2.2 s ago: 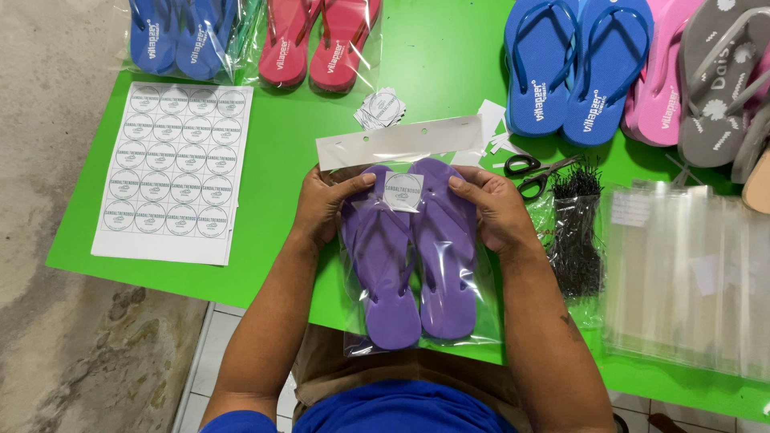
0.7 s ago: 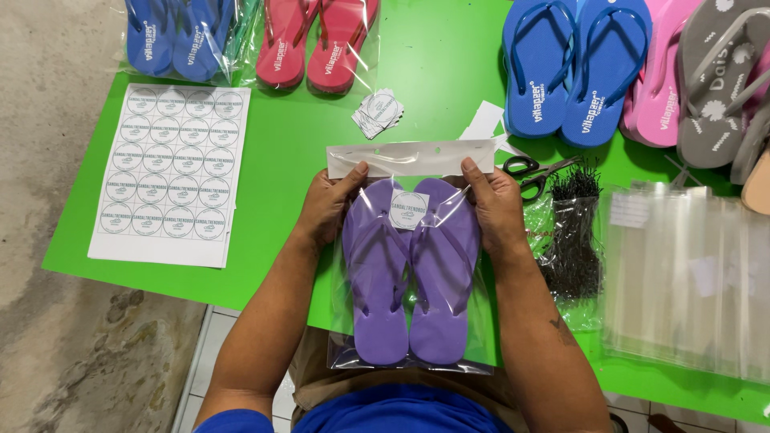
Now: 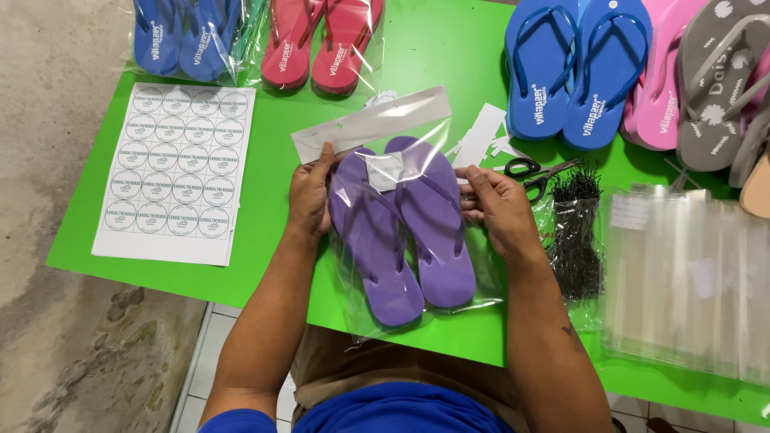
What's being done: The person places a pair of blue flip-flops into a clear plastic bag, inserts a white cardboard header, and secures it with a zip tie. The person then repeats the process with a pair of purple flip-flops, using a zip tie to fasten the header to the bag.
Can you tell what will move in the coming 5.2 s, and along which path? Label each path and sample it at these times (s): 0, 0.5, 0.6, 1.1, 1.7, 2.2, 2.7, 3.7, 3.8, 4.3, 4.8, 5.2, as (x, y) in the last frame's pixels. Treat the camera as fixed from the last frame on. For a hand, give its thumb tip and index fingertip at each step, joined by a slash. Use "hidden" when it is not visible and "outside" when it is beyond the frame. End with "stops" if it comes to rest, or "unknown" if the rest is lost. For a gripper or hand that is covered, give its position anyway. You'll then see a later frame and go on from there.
purple flip-flops in clear bag with white header: (398, 219) (384, 221) (390, 232) (398, 240) (403, 235) (410, 242) (410, 239) (401, 219) (403, 215) (455, 168) (448, 157) (429, 167)
left hand: (329, 146)/(352, 155) (315, 141)/(339, 147) (328, 146)/(353, 148) (360, 175)/(368, 157) (350, 160)/(314, 128) (401, 203)/(402, 190) (365, 167)/(359, 142) (312, 136)/(357, 147) (307, 136)/(359, 149) (326, 170)/(365, 177) (383, 217)/(386, 215) (352, 217)/(360, 213)
right hand: (472, 168)/(454, 175) (450, 195)/(444, 187) (440, 198)/(434, 189) (447, 185)/(435, 182) (452, 180)/(443, 183) (449, 185)/(460, 176) (458, 178)/(458, 179) (464, 173)/(448, 174) (468, 171)/(451, 173) (534, 164)/(516, 162) (526, 171)/(519, 173) (553, 174)/(517, 161)

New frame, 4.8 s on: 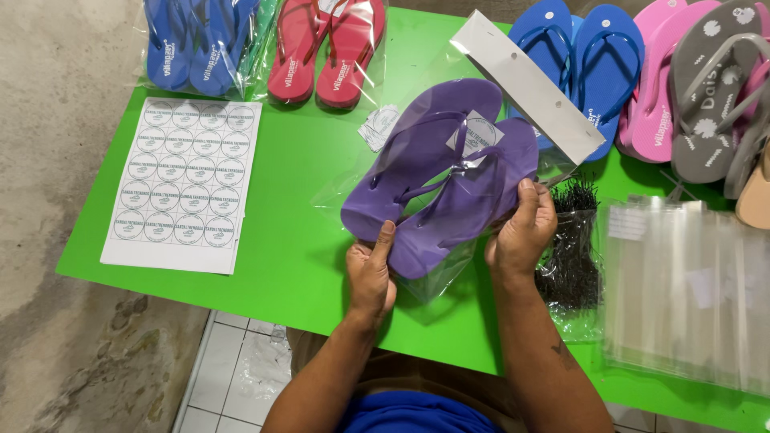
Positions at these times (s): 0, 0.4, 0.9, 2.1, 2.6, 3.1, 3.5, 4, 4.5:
purple flip-flops in clear bag with white header: (451, 168) (431, 178) (389, 255) (390, 272) (292, 187) (304, 46) (310, 15) (323, 26) (329, 23)
left hand: (387, 227)/(391, 224) (357, 226)/(366, 222) (310, 262)/(318, 257) (305, 281)/(316, 272) (241, 252)/(246, 238) (283, 112)/(285, 105) (287, 56)/(290, 66) (293, 90)/(300, 100) (313, 90)/(281, 96)
right hand: (528, 182)/(521, 184) (553, 185)/(518, 172) (467, 251)/(461, 229) (471, 198)/(463, 223) (439, 205)/(431, 222) (407, 223)/(411, 233) (403, 231)/(412, 234) (395, 235)/(406, 237) (389, 236)/(399, 239)

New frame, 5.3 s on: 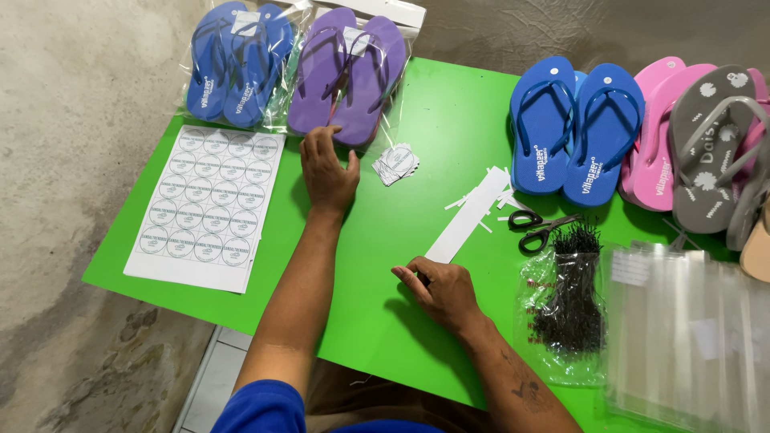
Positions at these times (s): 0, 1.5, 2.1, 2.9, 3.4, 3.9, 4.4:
left hand: (353, 155)/(335, 129) (391, 200)/(377, 199) (434, 181)/(430, 156) (444, 179)/(444, 158) (454, 187)/(454, 174) (455, 194)/(452, 181) (454, 203)/(452, 190)
right hand: (396, 271)/(406, 276) (400, 273)/(412, 281) (402, 270)/(416, 276) (409, 269)/(422, 277) stops

